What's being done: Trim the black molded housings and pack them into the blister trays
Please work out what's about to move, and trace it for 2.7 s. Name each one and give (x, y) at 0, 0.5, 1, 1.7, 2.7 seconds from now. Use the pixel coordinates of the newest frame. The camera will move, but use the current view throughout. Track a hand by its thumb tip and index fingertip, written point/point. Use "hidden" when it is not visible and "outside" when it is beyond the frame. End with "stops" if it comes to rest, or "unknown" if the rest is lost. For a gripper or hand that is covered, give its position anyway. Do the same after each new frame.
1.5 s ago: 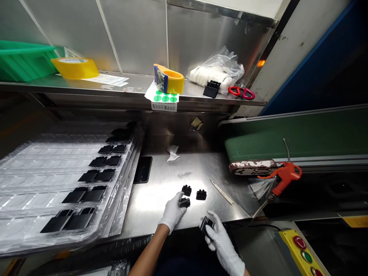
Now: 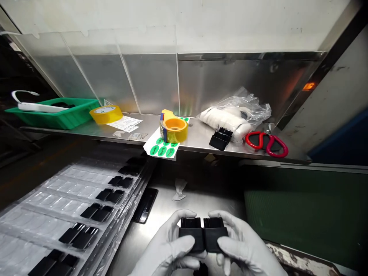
black molded housing: (191, 235) (172, 249) (169, 246) outside outside
black molded housing: (216, 235) (200, 249) (197, 247) outside outside
left hand: (199, 239)/(195, 219) (179, 249)/(181, 229) (174, 250)/(180, 231) outside/(177, 270) outside/(155, 256)
right hand: (218, 242)/(210, 219) (194, 258)/(198, 230) (189, 256)/(194, 230) outside/(186, 264) outside/(183, 257)

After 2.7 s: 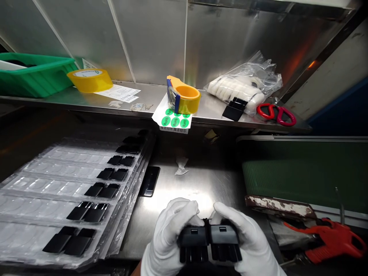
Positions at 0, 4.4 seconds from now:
right hand: (215, 245)/(219, 207) outside

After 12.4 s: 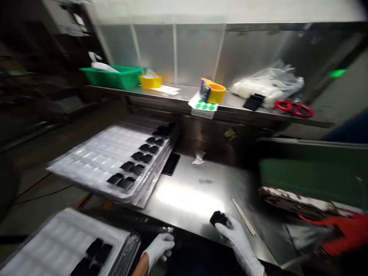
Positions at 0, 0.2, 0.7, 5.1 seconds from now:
black molded housing: (219, 219) (220, 238) (226, 241) outside
left hand: (184, 238)/(182, 239) (209, 252)/(207, 225) (241, 248)/(237, 224) outside
right hand: (217, 222)/(216, 217) (222, 243)/(218, 227) (242, 255)/(235, 223) unknown

